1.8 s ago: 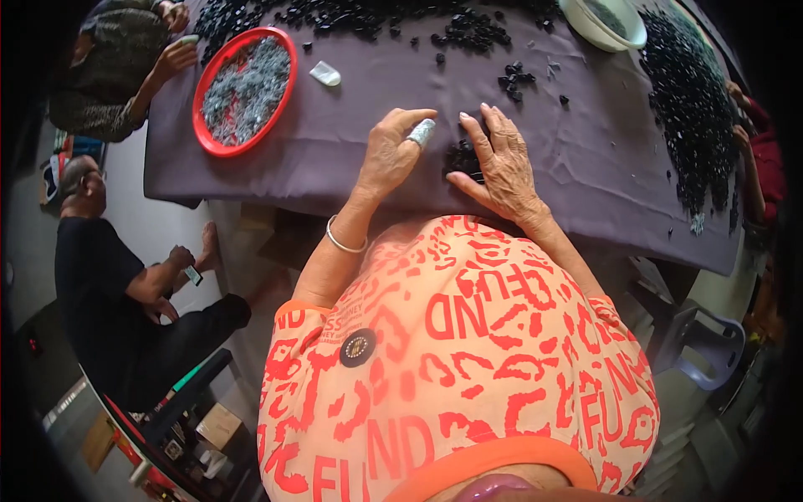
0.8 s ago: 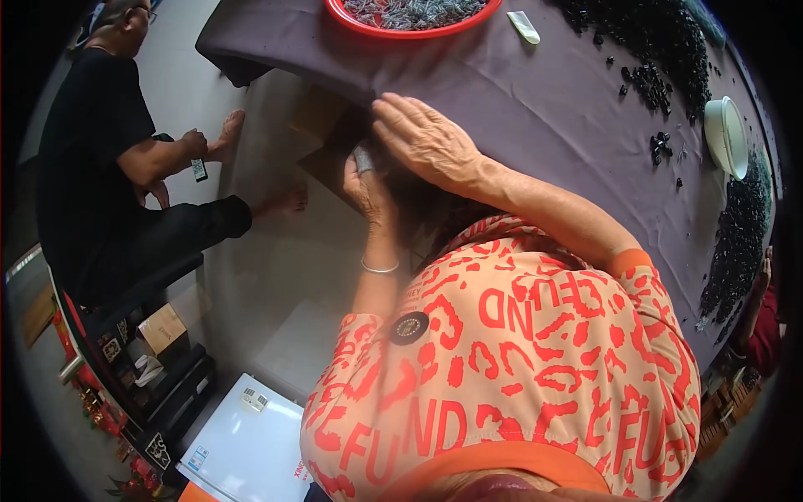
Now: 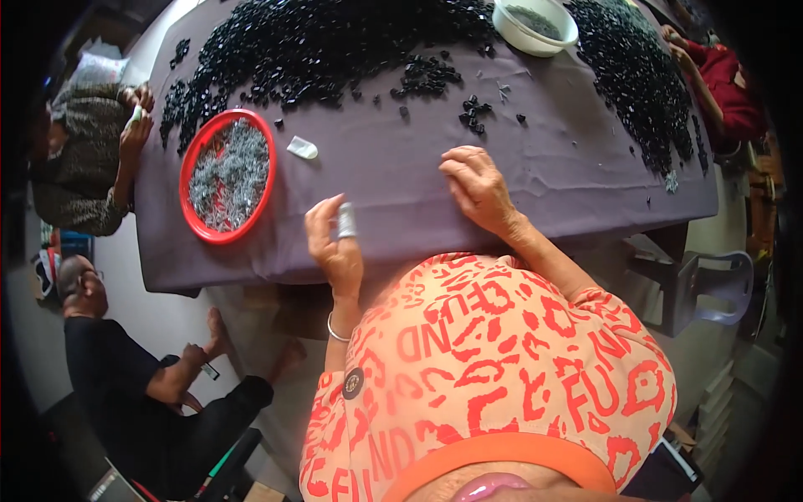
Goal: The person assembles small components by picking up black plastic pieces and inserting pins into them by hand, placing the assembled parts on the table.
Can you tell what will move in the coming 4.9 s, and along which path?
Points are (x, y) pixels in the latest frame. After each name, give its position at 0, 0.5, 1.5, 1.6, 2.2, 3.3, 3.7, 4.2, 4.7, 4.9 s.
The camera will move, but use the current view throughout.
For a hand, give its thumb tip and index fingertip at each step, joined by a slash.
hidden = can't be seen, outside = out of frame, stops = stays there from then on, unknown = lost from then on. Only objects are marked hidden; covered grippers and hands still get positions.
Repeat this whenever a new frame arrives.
cluster of loose black plastic pieces: (427, 78) (427, 78) (449, 125) (450, 126) (465, 123) stops
thin metal pin: hidden hidden hidden hidden hidden hidden (475, 141) (476, 140) (465, 143) (452, 153)
left hand: (338, 218)/(336, 199) (405, 110)/(402, 90) (467, 194)/(462, 160) (467, 195)/(462, 162) (410, 148)/(406, 138) (437, 125)/(433, 117) (440, 121)/(436, 113) (435, 149)/(435, 138) (422, 157)/(425, 152) (431, 160)/(435, 153)
right hand: (451, 177)/(445, 167) (455, 113)/(460, 83) (473, 82)/(479, 79) (470, 83)/(477, 80) (488, 120)/(485, 112) (480, 145)/(482, 138) (481, 143)/(483, 136) (481, 143)/(482, 133) (477, 144)/(477, 137) (461, 152)/(460, 148)

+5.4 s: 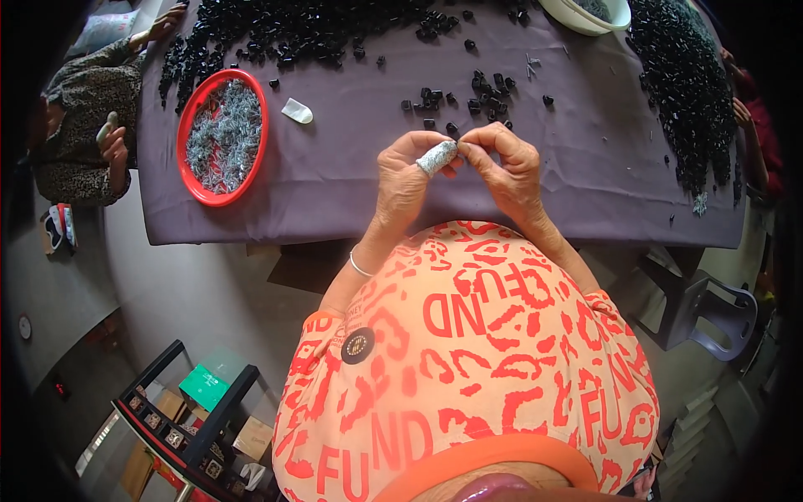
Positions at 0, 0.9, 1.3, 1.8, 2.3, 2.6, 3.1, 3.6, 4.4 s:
small black plastic piece: (454, 142) (450, 153) (431, 150) (424, 148) (433, 152) (435, 151) (439, 149) (447, 152) (453, 155)
thin metal pin: (457, 143) (455, 155) (437, 152) (427, 148) (437, 151) (438, 152) (443, 148) (453, 151) hidden
small black plastic piece: hidden hidden hidden (428, 102) (466, 130) (467, 138) (471, 145) (463, 149) (461, 152)
left hand: (447, 149)/(447, 141) (443, 157)/(446, 152) (415, 153)/(421, 146) (402, 153)/(416, 144) (413, 155)/(423, 148) (415, 153)/(424, 148) (421, 149)/(429, 144) (433, 153)/(438, 145) (442, 155)/(445, 150)
right hand: (463, 149)/(465, 143) (464, 157)/(461, 153) (448, 120)/(444, 105) (430, 111)/(427, 97) (474, 137)/(465, 118) (476, 144)/(467, 122) (471, 148)/(469, 134) (466, 156)/(466, 141) (467, 159)/(466, 147)

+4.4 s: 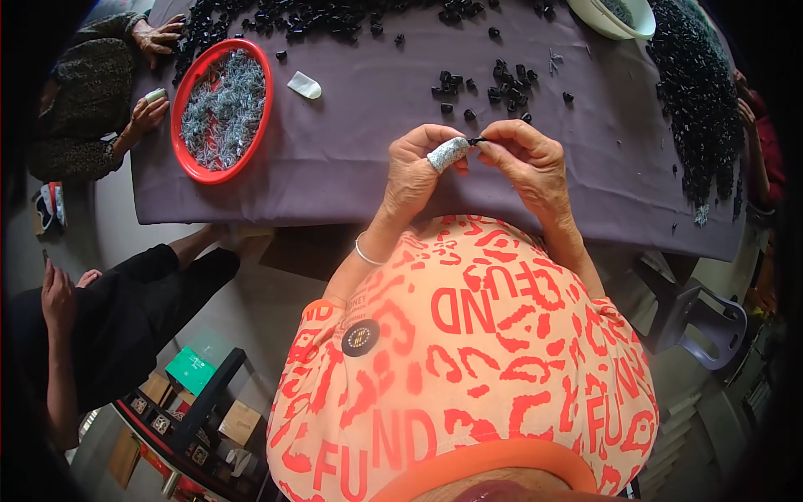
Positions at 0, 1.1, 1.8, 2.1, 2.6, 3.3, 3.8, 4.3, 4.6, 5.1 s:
small black plastic piece: (468, 143) (488, 126) (472, 132) (470, 127) (469, 135) hidden hidden hidden hidden hidden
small black plastic piece: (477, 141) (496, 125) (479, 130) (474, 125) (474, 135) hidden hidden hidden hidden hidden
left hand: (457, 142)/(460, 137) (477, 131)/(476, 127) (466, 136)/(463, 127) (463, 132)/(460, 123) (462, 141)/(461, 131) (459, 139)/(464, 138) (462, 142)/(463, 142) (442, 154)/(440, 128) (442, 159)/(438, 139) (460, 141)/(464, 141)
right hand: (483, 148)/(482, 136) (499, 130)/(495, 124) (484, 137)/(481, 126) (482, 130)/(477, 122) (483, 139)/(482, 132) (476, 146)/(467, 120) (464, 155)/(463, 126) (405, 159)/(401, 127) (407, 162)/(403, 133) (534, 85)/(535, 80)

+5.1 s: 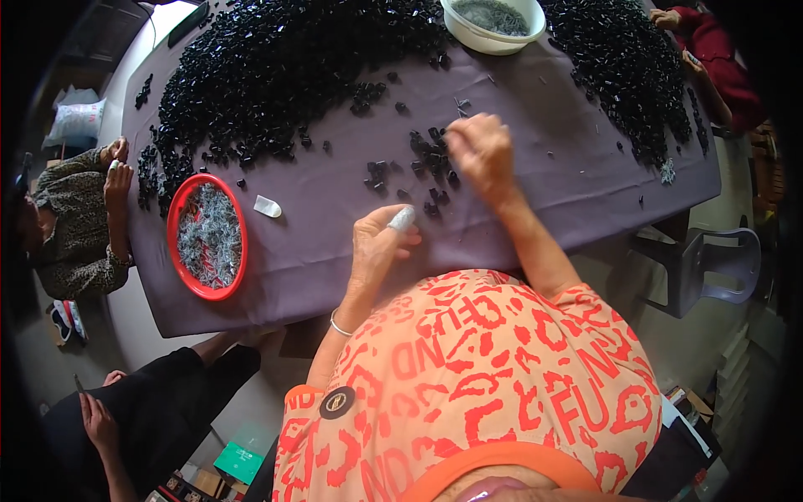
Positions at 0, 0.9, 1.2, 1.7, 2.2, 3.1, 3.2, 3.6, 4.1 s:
small black plastic piece: hidden hidden hidden hidden (397, 172) (412, 218) (413, 219) (410, 224) (411, 227)
thin metal pin: hidden hidden (461, 162) (456, 175) (448, 177) (417, 214) (417, 217) (414, 223) (412, 228)
left hand: (405, 214)/(411, 211) (363, 192)/(359, 183) (381, 166)/(374, 157) (381, 171)/(378, 160) (392, 177)/(393, 166) (396, 225)/(403, 212) (399, 227)/(405, 214) (399, 231)/(403, 219) (401, 234)/(405, 224)
right hand: (452, 138)/(451, 133) (475, 146)/(472, 141) (469, 163)/(468, 159) (466, 176)/(464, 170) (460, 177)/(456, 170) (428, 214)/(425, 208) (427, 217)/(424, 211) (425, 222)/(422, 217) (421, 225)/(417, 222)

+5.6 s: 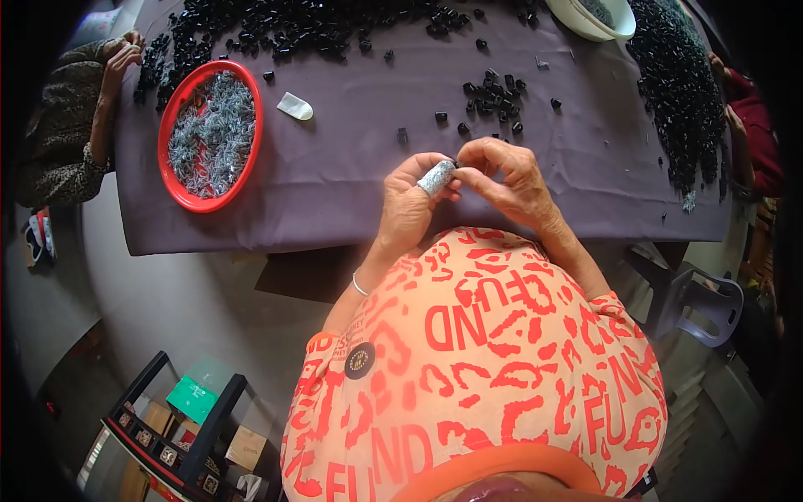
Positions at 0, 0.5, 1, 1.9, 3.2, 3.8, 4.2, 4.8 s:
small black plastic piece: (442, 117) (448, 111) (493, 145) (496, 148) (480, 165) (477, 166) stops
left hand: (444, 167)/(447, 159) (431, 167)/(436, 156) (432, 162)/(438, 154) (447, 163)/(451, 155) (452, 174)/(452, 163) (454, 174)/(454, 165) (458, 173)/(459, 163) (464, 175)/(462, 162)
right hand: (466, 171)/(465, 164) (451, 119)/(451, 108) (492, 151)/(491, 136) (497, 152)/(496, 138) (487, 172)/(483, 156) (483, 173)/(478, 156) stops

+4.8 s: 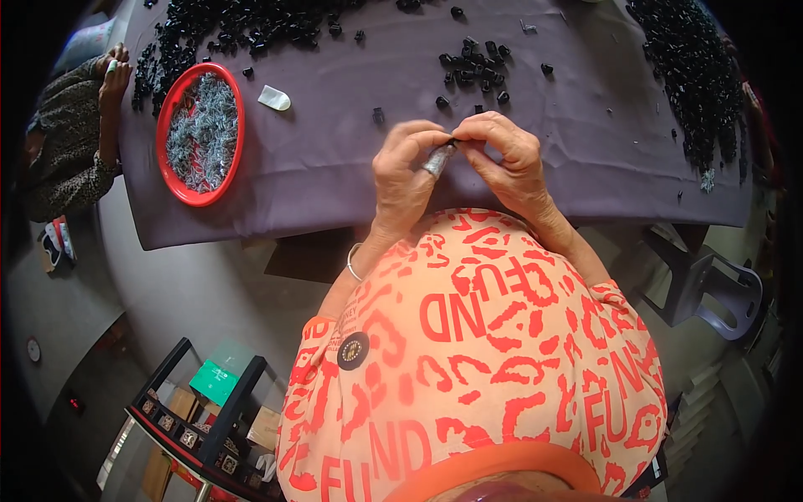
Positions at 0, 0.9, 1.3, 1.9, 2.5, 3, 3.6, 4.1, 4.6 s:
thin metal pin: hidden hidden hidden hidden hidden hidden (511, 67) (523, 103) (517, 108)
left hand: (448, 151)/(445, 137) (449, 137)/(448, 132) (437, 152)/(428, 134) (449, 139)/(454, 137) (400, 131)/(406, 110) (454, 125)/(452, 100) (435, 134)/(425, 111) (446, 112)/(450, 95) (464, 115)/(471, 105)
right hand: (464, 148)/(458, 133) (466, 150)/(460, 118) (392, 171)/(386, 135) (458, 100)/(460, 83) (497, 100)/(495, 91) (467, 40)/(469, 35) (514, 70)/(518, 62) (528, 106)/(529, 100) (523, 112)/(527, 106)

